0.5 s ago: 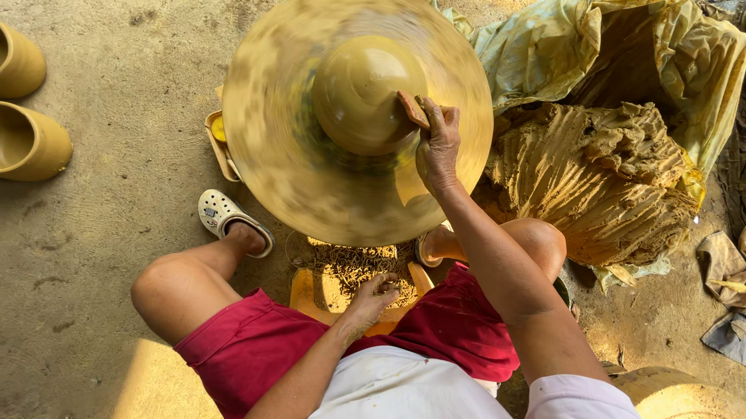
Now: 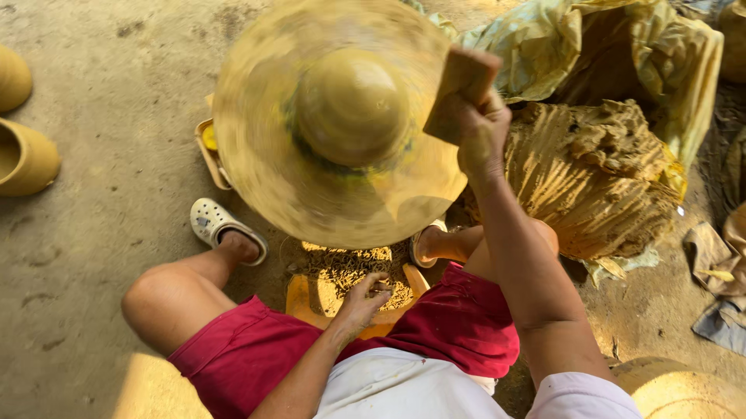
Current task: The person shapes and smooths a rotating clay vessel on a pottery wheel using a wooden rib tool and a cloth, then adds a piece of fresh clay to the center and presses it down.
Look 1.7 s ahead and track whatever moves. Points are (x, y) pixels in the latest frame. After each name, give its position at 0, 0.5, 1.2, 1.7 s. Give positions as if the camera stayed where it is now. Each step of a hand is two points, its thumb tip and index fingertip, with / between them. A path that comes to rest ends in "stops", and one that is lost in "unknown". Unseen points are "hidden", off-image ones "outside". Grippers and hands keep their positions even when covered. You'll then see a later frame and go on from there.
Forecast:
flat wooden rib tool: (460, 93) (656, 154) (697, 182) (554, 295)
left hand: (390, 295)/(389, 278) (391, 297)/(390, 282) (391, 302)/(389, 286) (275, 194)/(241, 175)
right hand: (455, 99)/(457, 82) (630, 152)/(642, 146) (685, 192)/(697, 184) (553, 286)/(569, 276)

